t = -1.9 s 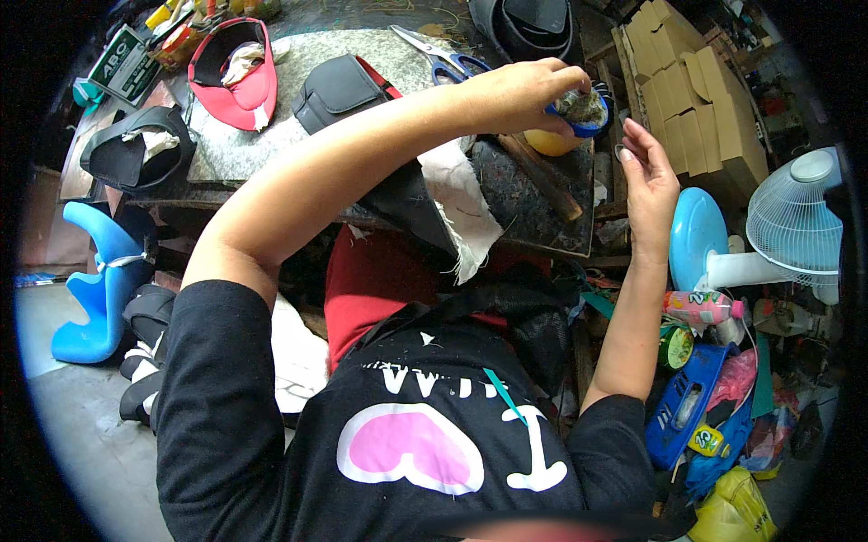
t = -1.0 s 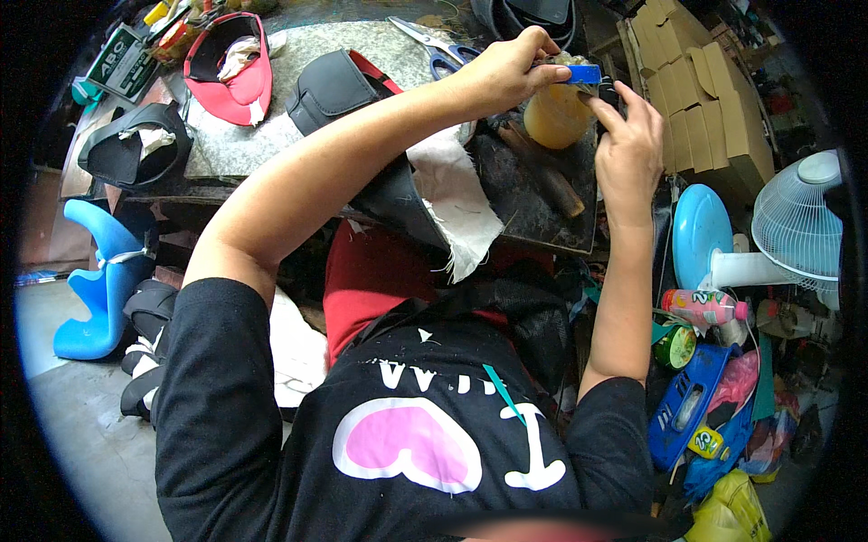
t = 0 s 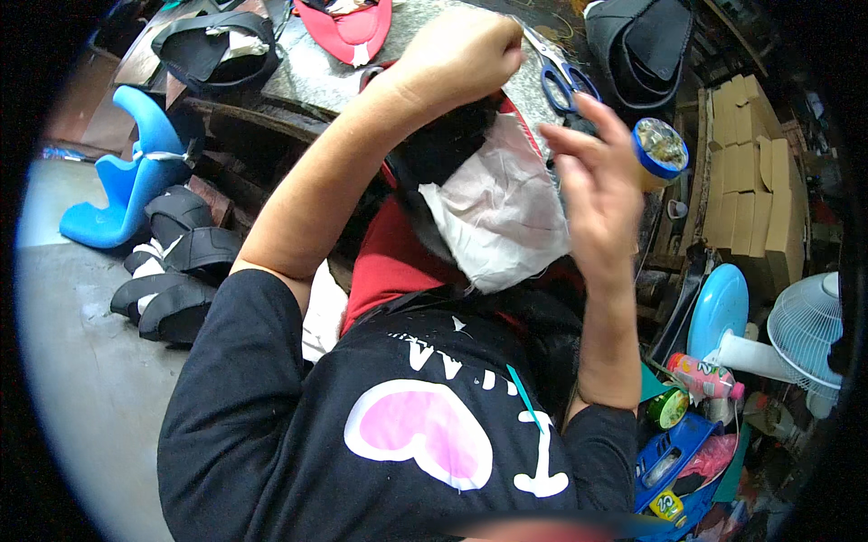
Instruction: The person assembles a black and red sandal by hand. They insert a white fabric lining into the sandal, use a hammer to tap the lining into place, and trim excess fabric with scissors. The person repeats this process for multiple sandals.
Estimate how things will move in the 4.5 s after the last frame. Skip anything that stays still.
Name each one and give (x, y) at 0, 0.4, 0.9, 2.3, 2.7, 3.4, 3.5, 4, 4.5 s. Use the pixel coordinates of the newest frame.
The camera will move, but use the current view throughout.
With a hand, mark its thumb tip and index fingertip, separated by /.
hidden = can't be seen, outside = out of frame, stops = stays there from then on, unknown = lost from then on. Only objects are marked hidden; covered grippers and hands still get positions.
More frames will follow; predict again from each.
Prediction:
black and red sandal upper: (448, 146) (446, 152) (450, 148) (482, 106) (488, 106) (497, 102) stops
white fabric lining: (499, 214) (487, 219) (487, 216) (527, 163) (528, 161) (533, 163) (535, 161) (537, 159) (542, 154)
left hand: (524, 55)/(508, 44) (501, 137)/(482, 113) (482, 102)/(476, 97) (451, 158)/(450, 152) (462, 151)/(449, 127) (469, 155)/(463, 140) (463, 134)/(456, 125) (473, 133)/(468, 122) (462, 129)/(464, 129)
right hand: (569, 159)/(583, 103) (524, 148)/(543, 90) (510, 135)/(507, 119) (516, 130)/(518, 74) (481, 177)/(477, 114) (526, 159)/(535, 93) (529, 159)/(536, 95) (529, 162)/(535, 100) (514, 171)/(478, 115)

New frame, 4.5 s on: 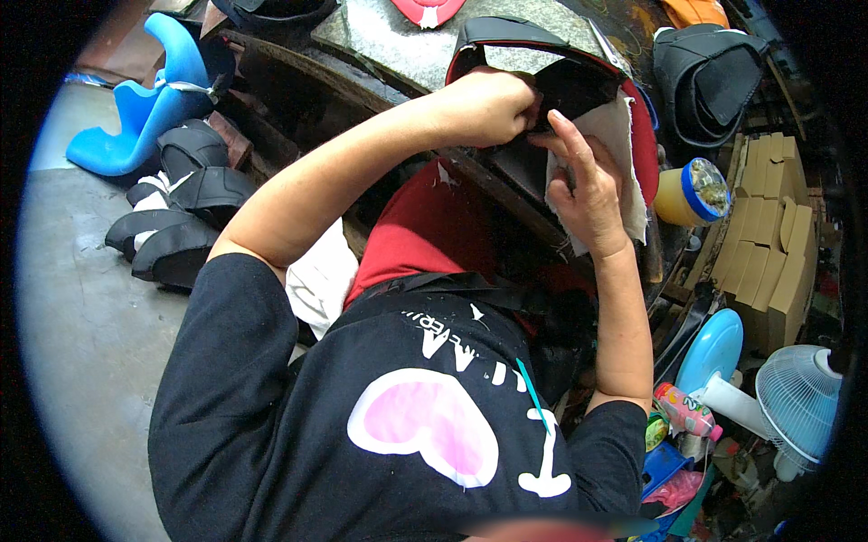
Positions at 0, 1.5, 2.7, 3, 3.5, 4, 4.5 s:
yellow glue jar with blue lid: (692, 192) (692, 192) (710, 201) (712, 216) (698, 186) stops
black and red sandal upper: (559, 95) (573, 98) (569, 78) (569, 78) (569, 78) (553, 83) (535, 88)
white fabric lining: (599, 165) (616, 165) (643, 191) (643, 191) (643, 191) (578, 176) (561, 173)
blue-handled scissors: (625, 70) (625, 70) (625, 70) (625, 70) (625, 70) (630, 51) (658, 152)
left hand: (519, 118)/(520, 118) (539, 142)/(551, 111) (717, 209)/(720, 163) (690, 236)/(728, 200) (633, 88)/(660, 59) (476, 66)/(492, 29) (518, 113)/(505, 104)
right hand: (562, 173)/(547, 110) (574, 188)/(605, 119) (675, 213)/(696, 208) (679, 235)/(698, 211) (755, 212)/(766, 180) (613, 88)/(630, 53) (655, 190)/(684, 112)

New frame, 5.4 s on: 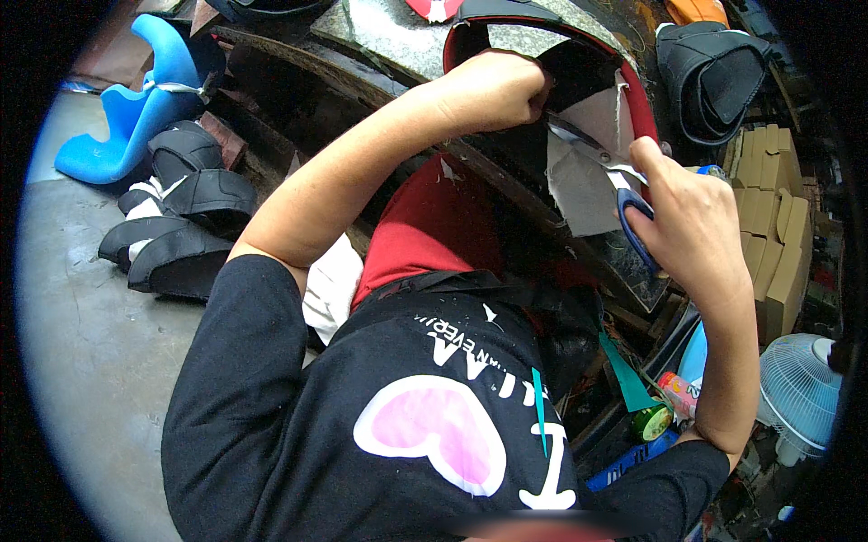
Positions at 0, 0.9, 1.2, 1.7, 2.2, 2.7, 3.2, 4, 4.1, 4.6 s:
black and red sandal upper: (562, 84) (559, 84) (559, 84) (562, 80) (571, 83) (569, 83) (574, 90) (572, 97) stops
white fabric lining: (589, 165) (586, 164) (588, 161) (603, 153) (609, 145) (588, 127) (599, 124) (610, 147) (609, 146) (601, 147)
blue-handled scissors: (610, 168) (609, 160) (617, 169) (654, 58) (631, 56) stops
left hand: (527, 109)/(529, 100) (532, 109)/(531, 100) (535, 102)/(534, 89) (532, 97)/(552, 75) (535, 92)/(560, 78) (542, 123)/(554, 86) (549, 130)/(562, 92) (560, 121)/(581, 103) (559, 123)/(578, 111) (544, 138)/(544, 128)
right hand: (634, 201)/(643, 157) (637, 191)/(634, 143) (641, 199)/(635, 155) (652, 74)/(673, 48) (661, 46)/(672, 35) (569, 109)/(587, 83) (589, 102)/(593, 87) (563, 166)/(566, 161) (565, 165)/(572, 157) (595, 137)/(599, 121)

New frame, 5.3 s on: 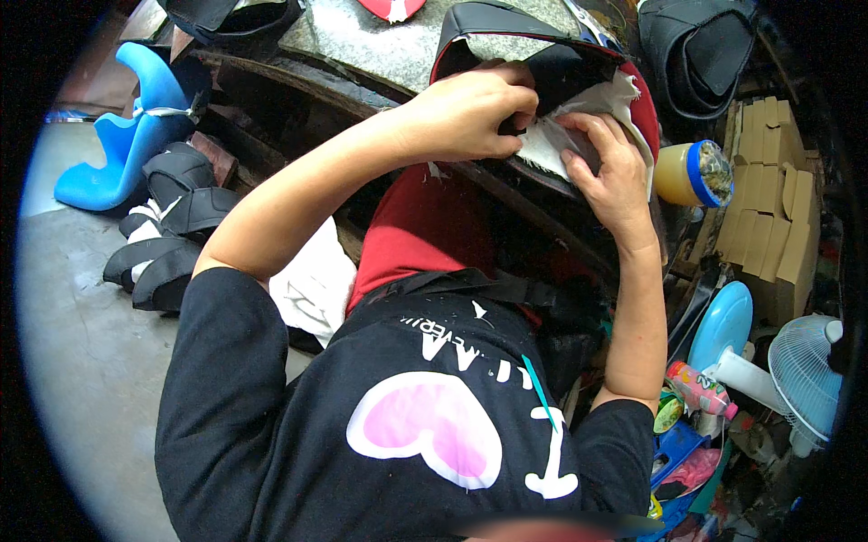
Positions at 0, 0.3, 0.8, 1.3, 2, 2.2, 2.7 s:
white fabric lining: (586, 133) (585, 133) (585, 130) (590, 129) (591, 133) (595, 128) (601, 149)
left hand: (513, 141)/(519, 120) (504, 142)/(528, 127) (497, 145)/(503, 135) (486, 135)/(497, 110) (494, 179)/(506, 161) (493, 179)/(505, 164) (531, 166)/(530, 138)
right hand: (569, 150)/(564, 118) (573, 152)/(565, 117) (567, 152)/(559, 118) (556, 164)/(532, 145) (565, 155)/(562, 108) (565, 156)/(546, 114) (683, 207)/(698, 166)

